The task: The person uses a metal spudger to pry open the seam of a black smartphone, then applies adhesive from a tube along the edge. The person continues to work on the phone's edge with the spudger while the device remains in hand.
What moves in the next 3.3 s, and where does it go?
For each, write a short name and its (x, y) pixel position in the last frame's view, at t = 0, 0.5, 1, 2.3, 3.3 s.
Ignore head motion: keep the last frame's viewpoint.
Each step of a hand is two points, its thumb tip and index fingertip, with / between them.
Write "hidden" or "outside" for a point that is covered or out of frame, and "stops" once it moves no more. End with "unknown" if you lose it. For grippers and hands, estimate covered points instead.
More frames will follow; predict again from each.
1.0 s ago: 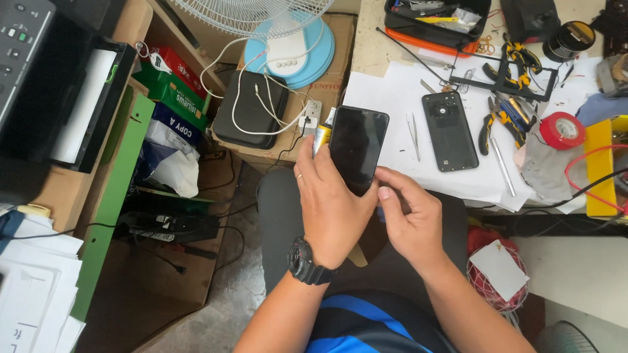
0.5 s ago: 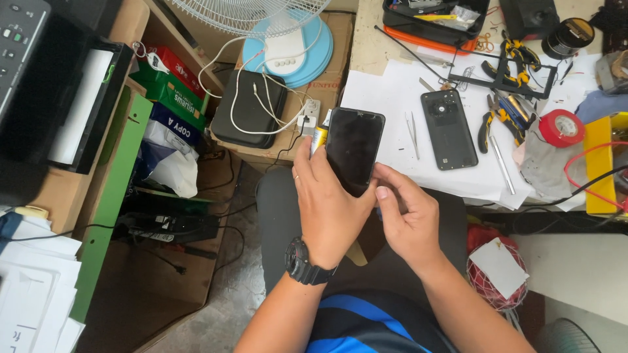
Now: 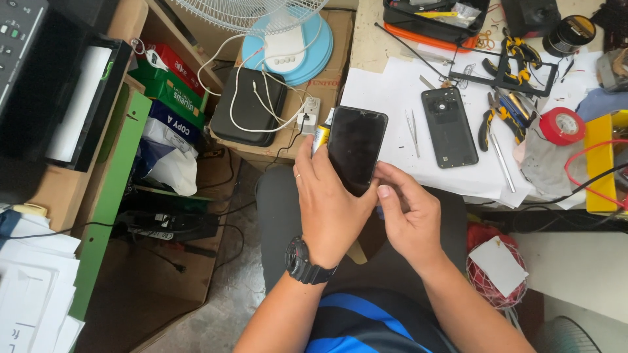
black smartphone: (355, 149) (355, 151) (364, 163) (366, 163) (361, 157)
left hand: (375, 180)/(327, 144) (382, 185)/(329, 148) (386, 194)/(370, 175) (387, 197)/(366, 165) (381, 191)/(352, 148)
right hand: (385, 188)/(382, 164) (389, 187)/(385, 163) (395, 184)/(384, 163) (397, 179)/(384, 165) (403, 176)/(388, 164)

